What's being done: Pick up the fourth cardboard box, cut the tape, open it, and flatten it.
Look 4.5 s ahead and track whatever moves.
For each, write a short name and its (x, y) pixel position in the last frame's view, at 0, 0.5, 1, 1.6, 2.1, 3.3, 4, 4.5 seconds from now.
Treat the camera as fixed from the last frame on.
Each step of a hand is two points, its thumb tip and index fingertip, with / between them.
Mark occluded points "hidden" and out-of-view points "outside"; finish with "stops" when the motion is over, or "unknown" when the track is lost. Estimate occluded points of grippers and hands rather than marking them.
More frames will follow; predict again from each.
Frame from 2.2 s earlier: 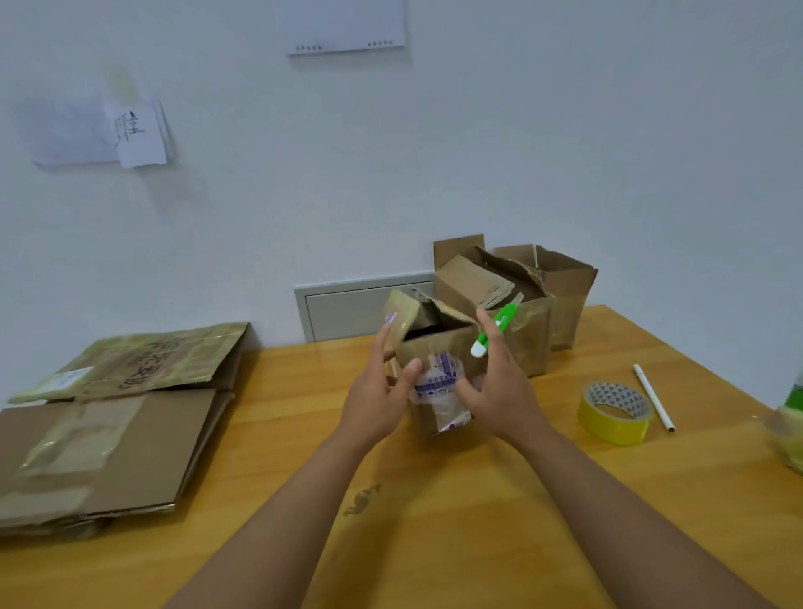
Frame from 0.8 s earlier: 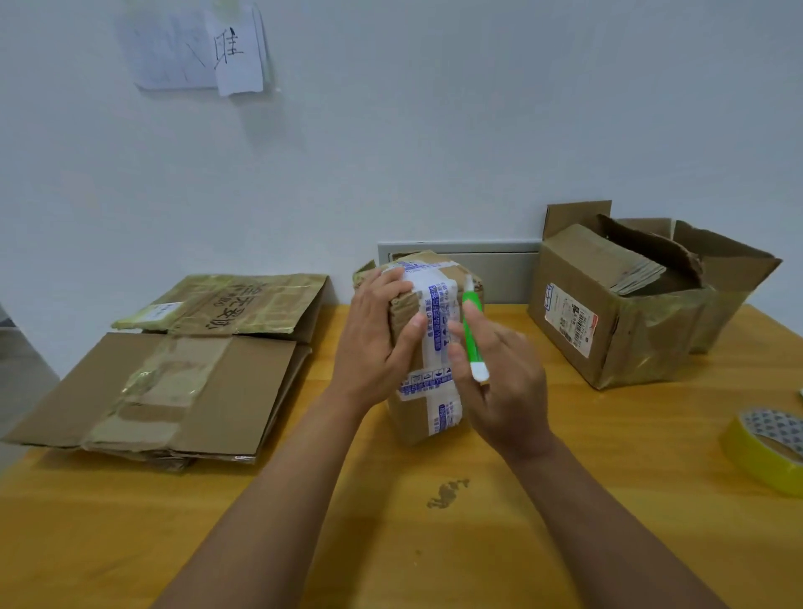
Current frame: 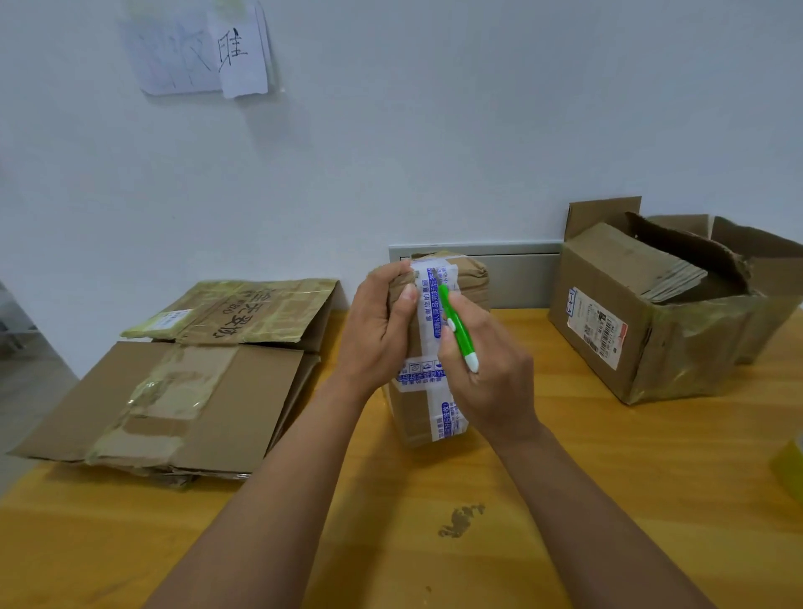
green utility knife: (458, 328) (462, 327) (462, 324) (458, 321) (456, 330) (452, 313) (458, 320) (454, 352)
right hand: (445, 325)/(452, 294) (446, 325)/(450, 300) (449, 322)/(452, 293) (443, 321)/(448, 292) (439, 334)/(447, 306) (438, 315)/(445, 285) (444, 318)/(450, 293) (443, 353)/(448, 325)

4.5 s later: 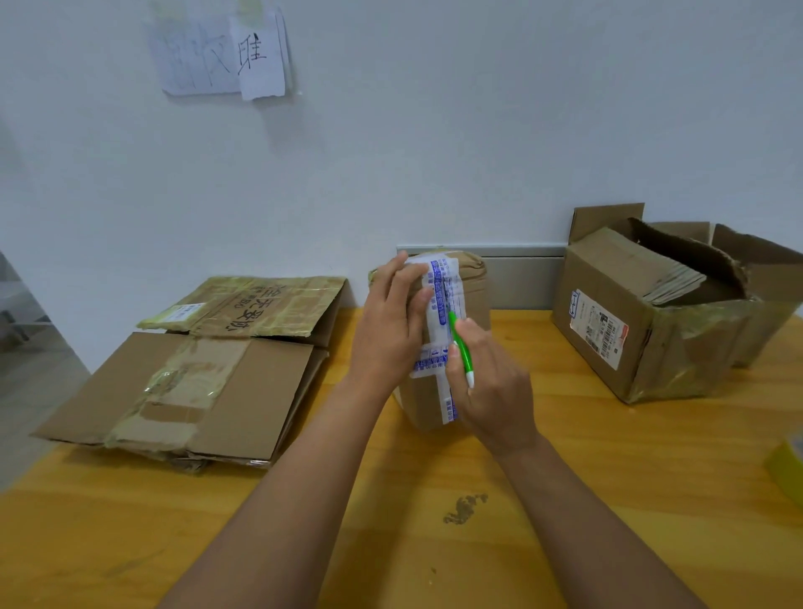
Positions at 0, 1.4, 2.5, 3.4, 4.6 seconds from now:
small cardboard box with blue-printed white tape: (433, 337) (421, 308) (421, 305) (430, 347) (427, 355)
green utility knife: (462, 348) (449, 372) (492, 351) (466, 306) (455, 272)
left hand: (426, 289)/(426, 268) (422, 316)/(404, 272) (432, 331)/(397, 268) (443, 351)/(404, 295) (396, 354)/(379, 306)
right hand: (451, 348)/(457, 322) (441, 374)/(443, 354) (479, 345)/(480, 312) (434, 339)/(453, 292) (442, 250)/(444, 288)

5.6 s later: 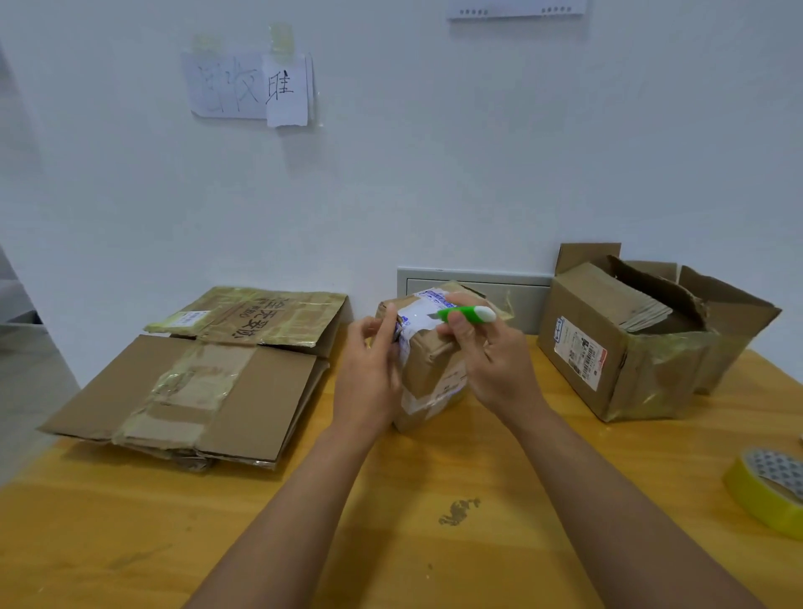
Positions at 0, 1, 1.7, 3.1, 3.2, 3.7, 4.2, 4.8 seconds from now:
small cardboard box with blue-printed white tape: (433, 355) (429, 355) (430, 357) (408, 361) (407, 360) (437, 375) (425, 384) (421, 385)
green utility knife: (462, 314) (437, 312) (432, 324) (476, 344) (478, 345) (492, 299) (456, 307) (430, 314)
left hand: (395, 343)/(393, 301) (435, 358)/(394, 325) (436, 360)/(394, 330) (389, 342)/(321, 338) (394, 337)/(331, 325) (428, 380)/(420, 323) (405, 375)/(374, 319) (396, 366)/(366, 325)
right hand: (455, 311)/(447, 293) (425, 312)/(416, 309) (423, 324)/(415, 331) (453, 356)/(453, 329) (459, 359)/(456, 332) (477, 295)/(460, 279) (439, 300)/(419, 299) (411, 311)/(406, 325)

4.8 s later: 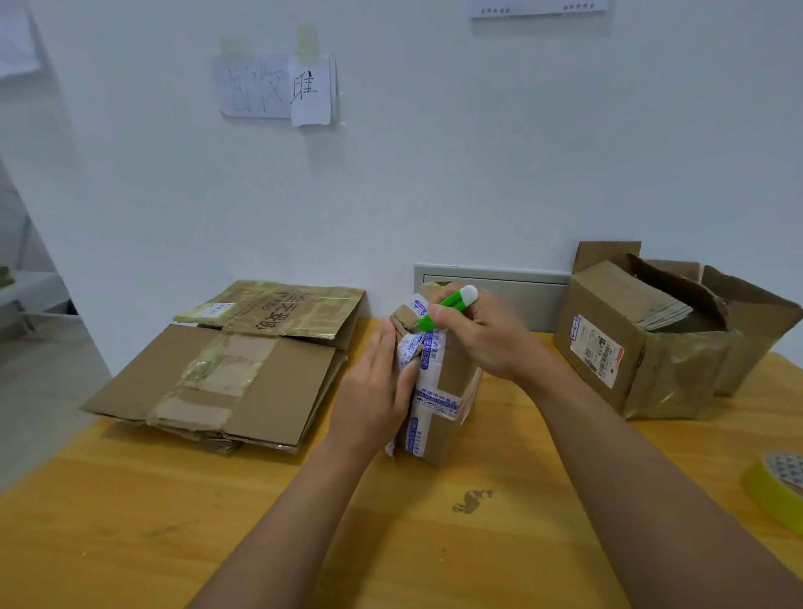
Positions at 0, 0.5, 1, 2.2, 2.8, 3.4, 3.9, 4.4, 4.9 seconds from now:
small cardboard box with blue-printed white tape: (438, 377) (436, 377) (436, 376) (445, 356) (440, 353) (439, 350) (441, 354) (443, 359) (437, 363)
green utility knife: (448, 308) (431, 316) (441, 313) (457, 318) (481, 307) (467, 321) (482, 322) (488, 285) (496, 318)
left hand: (414, 357)/(385, 318) (410, 355)/(383, 326) (393, 347)/(383, 332) (458, 378)/(405, 326) (455, 375)/(398, 321) (441, 362)/(418, 365) (414, 358)/(390, 310) (408, 343)/(399, 301) (383, 354)/(380, 299)
right hand: (430, 304)/(425, 318) (413, 312)/(412, 330) (423, 310)/(432, 333) (445, 314)/(438, 318) (472, 296)/(461, 277) (433, 332)/(445, 297) (453, 337)/(454, 310) (426, 334)/(469, 291) (458, 342)/(477, 319)

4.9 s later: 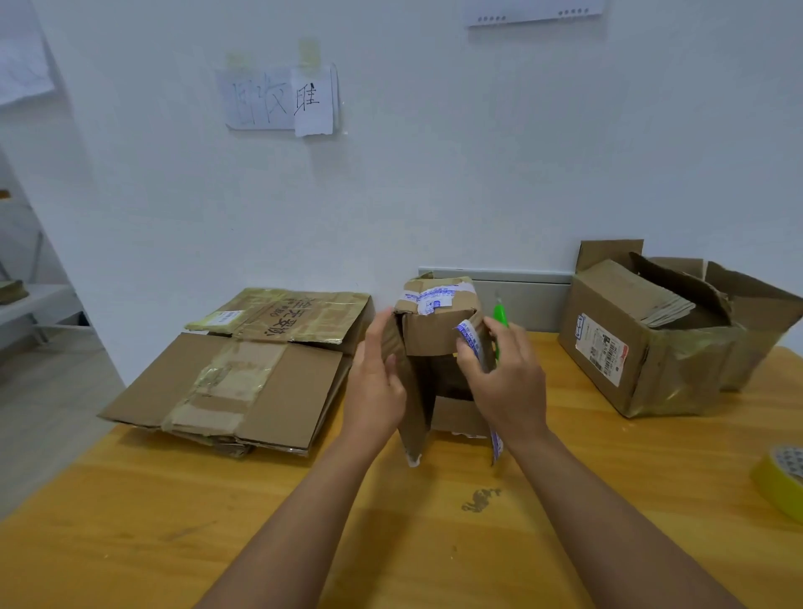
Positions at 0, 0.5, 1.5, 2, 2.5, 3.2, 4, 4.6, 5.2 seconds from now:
small cardboard box with blue-printed white tape: (443, 364) (411, 352) (427, 340) (425, 347) (444, 368) (441, 380) (463, 374) (474, 360) (477, 375)
green utility knife: (499, 319) (441, 324) (530, 345) (501, 334) (520, 364) (514, 399) (549, 395) (529, 390) (577, 359)
left hand: (389, 357)/(385, 303) (410, 363)/(381, 315) (399, 311)/(383, 316) (379, 326)/(361, 318) (385, 383)/(376, 341) (410, 384)/(395, 340) (469, 396)/(470, 357) (488, 381)/(468, 377) (452, 372)/(453, 352)
right hand: (463, 343)/(480, 321) (421, 342)/(427, 321) (458, 346)/(523, 333) (453, 348)/(469, 346) (502, 381)/(510, 351) (481, 416)/(505, 376) (520, 408)/(543, 370) (507, 420)/(517, 368) (496, 382)/(569, 350)

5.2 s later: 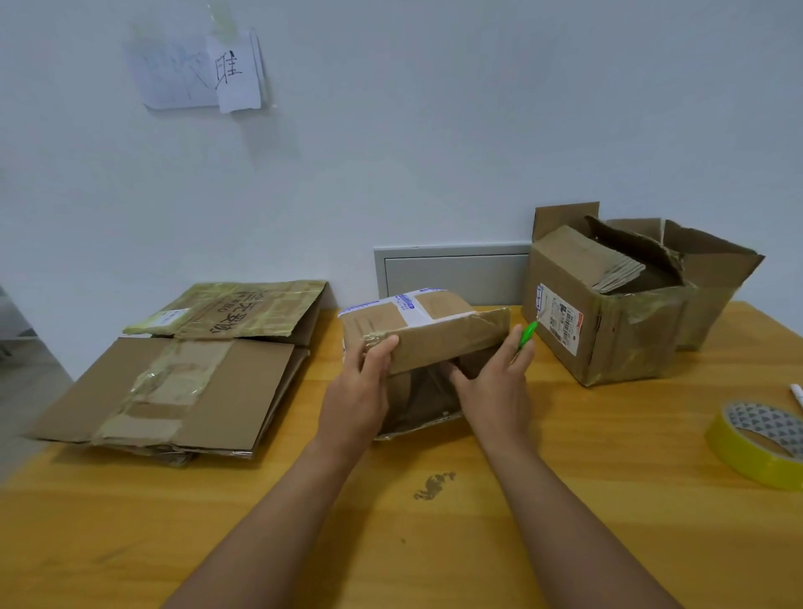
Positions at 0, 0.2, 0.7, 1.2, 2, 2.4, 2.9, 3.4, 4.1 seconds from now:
small cardboard box with blue-printed white tape: (424, 358) (423, 357) (418, 357) (425, 359) (436, 365) (440, 379) (424, 403) (421, 418) (421, 417)
green utility knife: (528, 333) (530, 338) (500, 366) (508, 373) (496, 351) (494, 372) (469, 369) (455, 366) (451, 370)
left hand: (393, 358)/(395, 336) (415, 377)/(395, 332) (398, 383)/(374, 321) (368, 401)/(379, 335) (404, 421)/(420, 376) (414, 405)/(412, 365) (405, 399)/(413, 391) (434, 434)/(415, 384) (449, 448)/(421, 385)
right hand: (448, 362)/(521, 323) (451, 367)/(519, 329) (465, 390)/(496, 341) (481, 379)/(504, 345) (453, 374)/(487, 348) (436, 399)/(488, 368) (411, 398)/(465, 358) (430, 386)/(447, 357) (430, 388)/(440, 363)

